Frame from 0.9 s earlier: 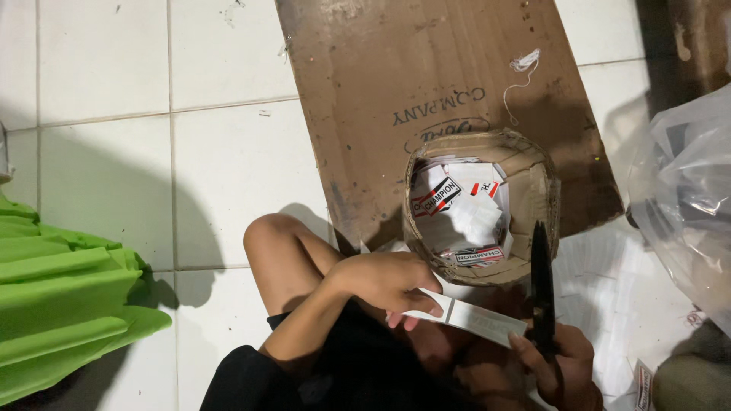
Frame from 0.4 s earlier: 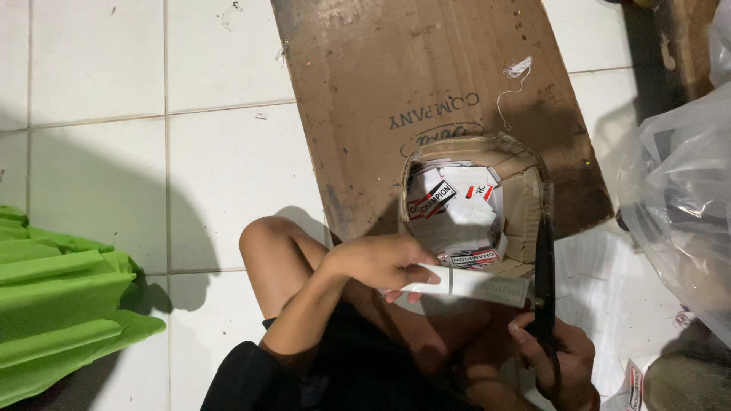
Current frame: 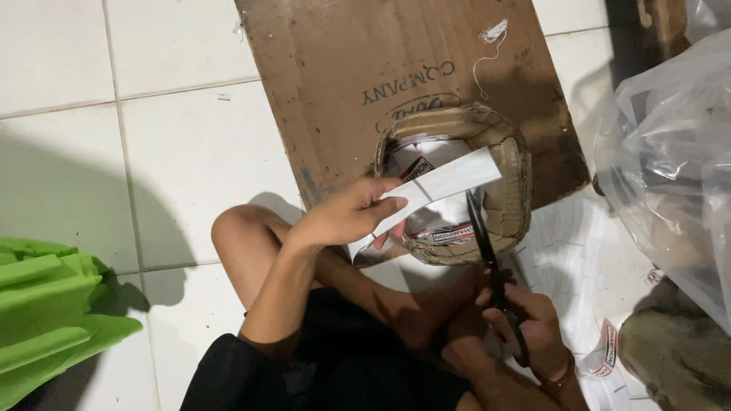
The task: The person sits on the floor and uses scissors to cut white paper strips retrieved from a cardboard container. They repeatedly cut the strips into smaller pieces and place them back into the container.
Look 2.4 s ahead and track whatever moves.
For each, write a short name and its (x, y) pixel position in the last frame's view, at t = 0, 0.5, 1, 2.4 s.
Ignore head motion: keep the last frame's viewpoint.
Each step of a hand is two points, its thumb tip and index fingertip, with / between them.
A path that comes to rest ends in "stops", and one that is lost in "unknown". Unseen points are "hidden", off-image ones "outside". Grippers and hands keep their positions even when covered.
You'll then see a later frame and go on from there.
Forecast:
black scissors: (493, 272) (471, 285) (480, 285) (485, 278)
white paper strip: (427, 190) (437, 215) (460, 233) (439, 242)
left hand: (408, 209)/(403, 227) (432, 223)/(416, 249) (455, 242)/(436, 262) (453, 245)/(434, 267)
right hand: (486, 316)/(484, 310) (476, 327)/(463, 319) (488, 333)/(472, 318) (479, 318)/(478, 316)

